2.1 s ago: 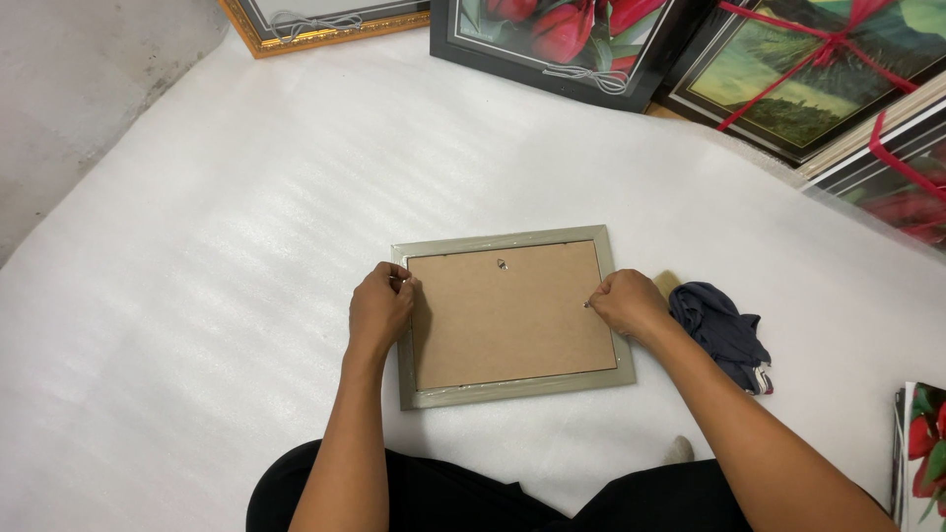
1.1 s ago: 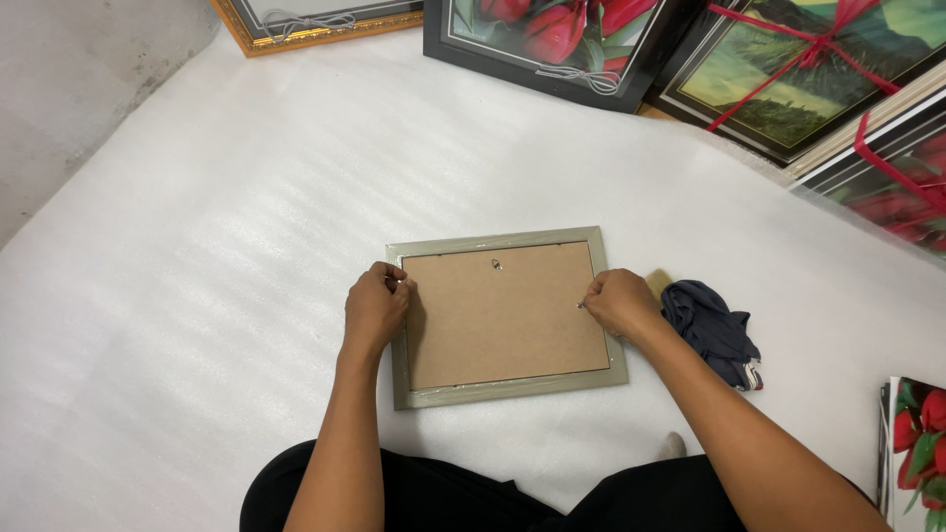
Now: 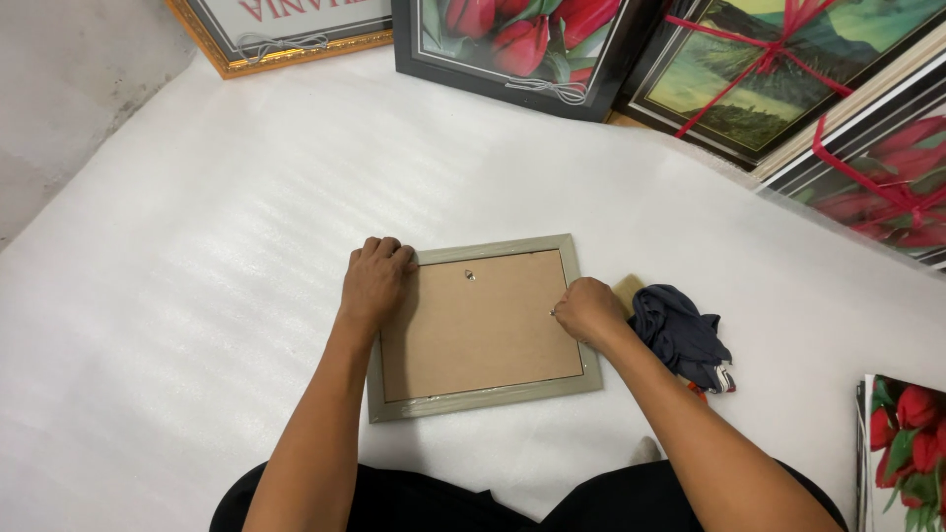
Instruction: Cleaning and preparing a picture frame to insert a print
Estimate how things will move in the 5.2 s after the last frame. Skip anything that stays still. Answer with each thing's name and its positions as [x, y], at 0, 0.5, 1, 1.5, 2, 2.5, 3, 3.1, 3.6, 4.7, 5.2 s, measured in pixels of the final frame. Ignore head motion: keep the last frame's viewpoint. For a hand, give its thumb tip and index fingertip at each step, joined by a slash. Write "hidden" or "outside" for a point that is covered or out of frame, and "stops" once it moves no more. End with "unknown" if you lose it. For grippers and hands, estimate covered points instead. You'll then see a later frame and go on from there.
left hand: [413, 261]/[409, 256] [525, 254]/[519, 229] [526, 251]/[522, 236] [548, 397]/[543, 370] [539, 401]/[536, 371] [435, 407]/[436, 386] [433, 401]/[443, 383] [432, 400]/[441, 381] [387, 345]/[363, 327] [381, 342]/[363, 328] [377, 340]/[364, 325]
right hand: [570, 311]/[567, 318] [570, 309]/[566, 317] [570, 308]/[564, 318] [571, 311]/[569, 313] [568, 314]/[568, 315] [568, 308]/[570, 316] [565, 306]/[565, 314] [570, 308]/[565, 315] [572, 303]/[568, 300] [573, 305]/[569, 293] [566, 284]/[568, 282]

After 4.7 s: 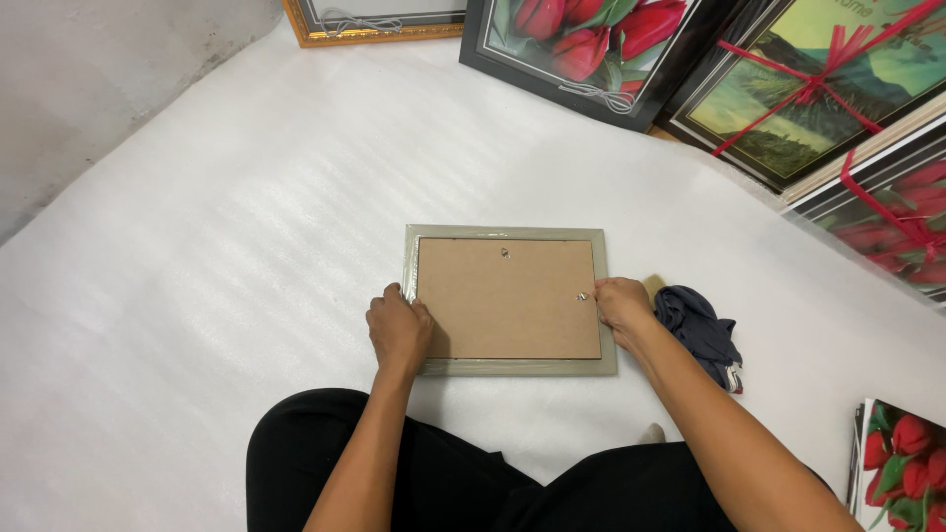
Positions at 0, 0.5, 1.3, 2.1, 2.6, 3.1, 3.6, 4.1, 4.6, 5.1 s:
grey-green picture frame: [508, 300] [509, 297] [520, 309] [520, 302] [525, 302] [527, 261] [523, 263] [506, 281] [501, 292] [494, 292]
brown backing board: [507, 299] [514, 288] [532, 259] [323, 172] stops
left hand: [415, 305]/[398, 292] [414, 302]/[400, 288] [434, 282]/[441, 278] [294, 225]/[251, 240] [436, 276]/[410, 289] [441, 260]/[421, 232] [446, 279]/[405, 285] [417, 229]/[391, 256] [429, 259]/[390, 260] [474, 324]/[431, 342]
right hand: [598, 298]/[594, 288] [596, 276]/[597, 275] [634, 233]/[629, 226] [593, 271]/[591, 259] [602, 280]/[627, 264] [598, 261]/[620, 232] [601, 262]/[631, 241] [620, 230]/[620, 266] [597, 253]/[612, 310] [550, 260]/[561, 232]

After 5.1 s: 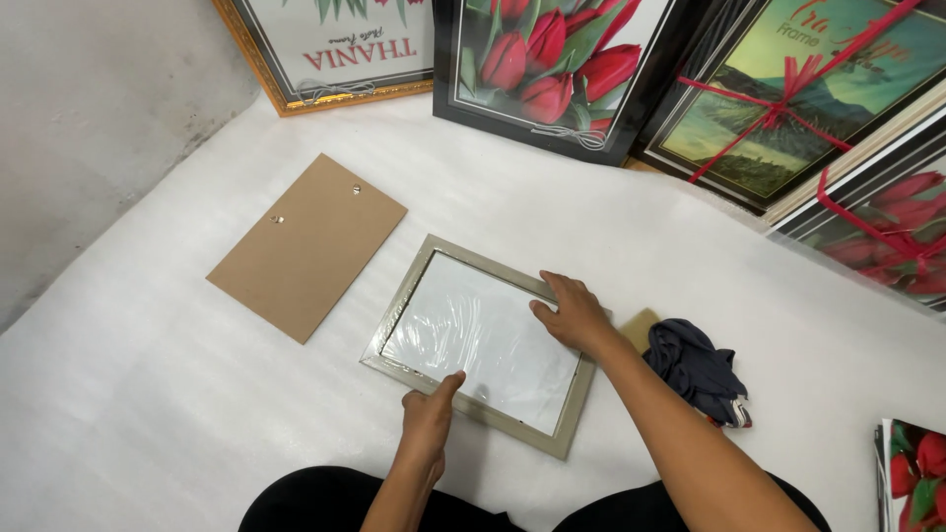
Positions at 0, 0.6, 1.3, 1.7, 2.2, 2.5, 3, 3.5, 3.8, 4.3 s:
grey-green picture frame: [483, 343] [471, 310] [490, 347] stops
clear plastic film: [480, 340] [480, 340] [480, 340] [491, 344] [488, 335] [493, 285] [486, 238] stops
left hand: [463, 378]/[426, 399] [446, 235]/[408, 231] [534, 301]/[514, 269] [448, 358]/[428, 333] [431, 379]/[426, 374] [444, 294]/[434, 292] [461, 263]/[432, 224] [416, 353]/[387, 322] [403, 326]/[373, 314] [405, 315]/[388, 338]
right hand: [538, 305]/[547, 276] [510, 355]/[529, 349] [461, 409]/[451, 419] [506, 388]/[510, 382] [536, 368]/[539, 369] [546, 297]/[548, 294] [545, 280]/[551, 225] [540, 353]/[539, 310] [534, 400]/[542, 317] [543, 357]/[537, 340]

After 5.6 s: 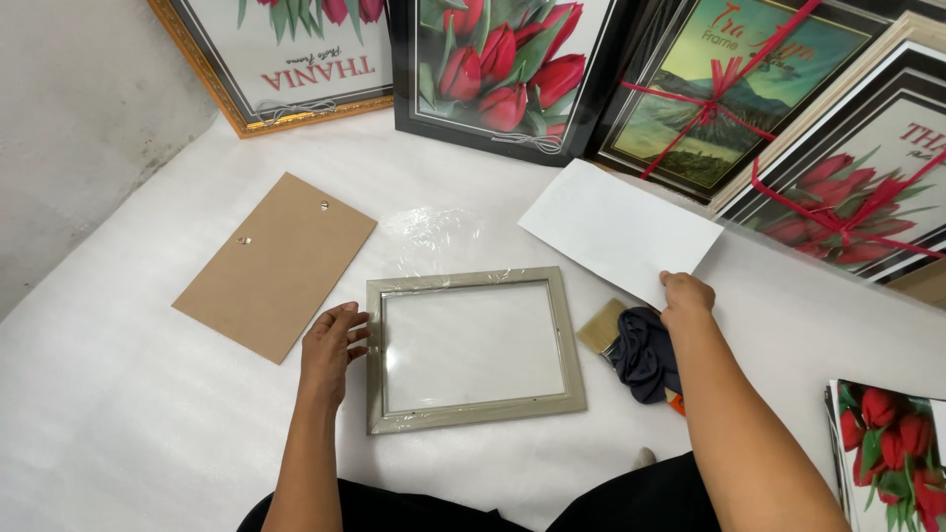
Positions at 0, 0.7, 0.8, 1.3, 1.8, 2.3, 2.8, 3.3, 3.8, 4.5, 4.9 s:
dark navy cloth: [645, 355] [665, 392] [708, 400] [694, 376] stops
paintbrush with orange-tipped handle: [618, 349] [618, 349] [618, 349] [636, 340] [593, 292] [450, 333] [441, 355] [546, 344] [537, 326] [432, 307] [546, 289]
left hand: [358, 303]/[357, 309] [355, 304]/[355, 311] [355, 305]/[356, 312] [356, 306]/[355, 313] [357, 313]/[358, 319] [382, 327]/[368, 332] [385, 330]/[370, 333] [386, 330]/[370, 333] [386, 327]/[365, 326] stops
right hand: [663, 272]/[681, 284] [643, 351]/[645, 346] [677, 372]/[681, 356] [675, 370]/[682, 358] [606, 283]/[614, 286] [468, 346]/[456, 318] [459, 368]/[443, 347] [566, 355]/[551, 336] [544, 338]/[539, 324] [445, 308]/[439, 284] [556, 293]/[549, 271]

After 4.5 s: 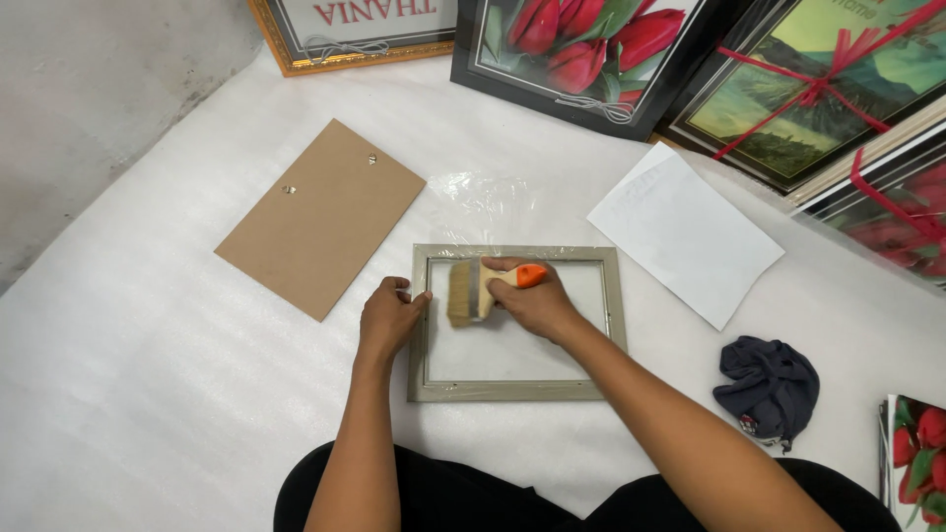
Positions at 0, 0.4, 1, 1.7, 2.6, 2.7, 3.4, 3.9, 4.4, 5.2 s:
paintbrush with orange-tipped handle: [486, 288] [615, 281] [489, 292] [561, 316] [599, 342] [579, 344] [513, 336] [585, 340] [472, 328] [596, 323]
right hand: [495, 287]/[487, 260] [615, 283]/[607, 257] [498, 295]/[490, 267] [565, 325]/[556, 294] [602, 350]/[592, 323] [579, 351]/[567, 324] [514, 343]/[503, 315] [587, 346]/[573, 317] [477, 340]/[463, 308] [594, 324]/[585, 298]

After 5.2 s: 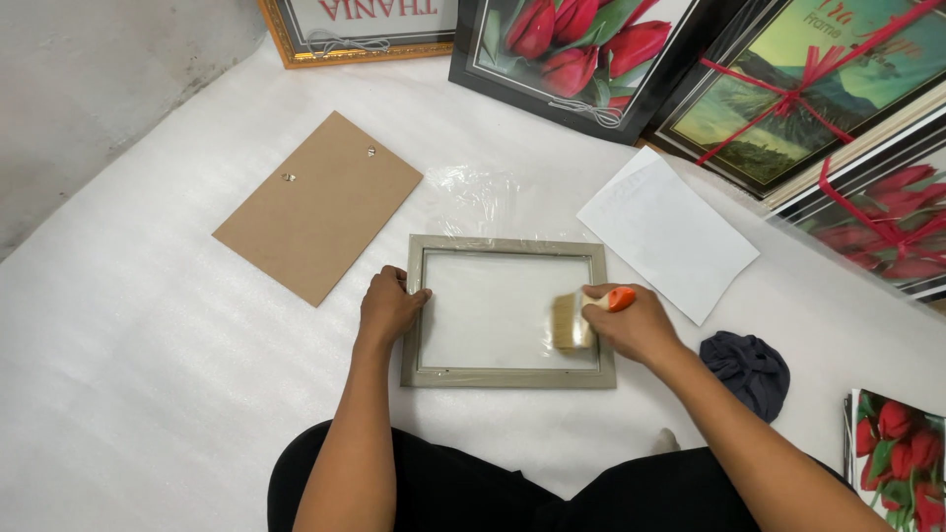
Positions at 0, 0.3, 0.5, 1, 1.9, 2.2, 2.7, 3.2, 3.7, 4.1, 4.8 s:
paintbrush with orange-tipped handle: [587, 315] [521, 279] [468, 279] [611, 290] [616, 330] [489, 329] [608, 309] [523, 292] [688, 338] [661, 358] [677, 362]
right hand: [585, 315]/[576, 291] [527, 284]/[524, 257] [475, 280]/[474, 254] [611, 284]/[608, 265] [614, 333]/[604, 311] [501, 333]/[488, 302] [595, 303]/[591, 293] [529, 292]/[523, 267] [656, 304]/[659, 309] [641, 327]/[660, 300] [906, 527]/outside

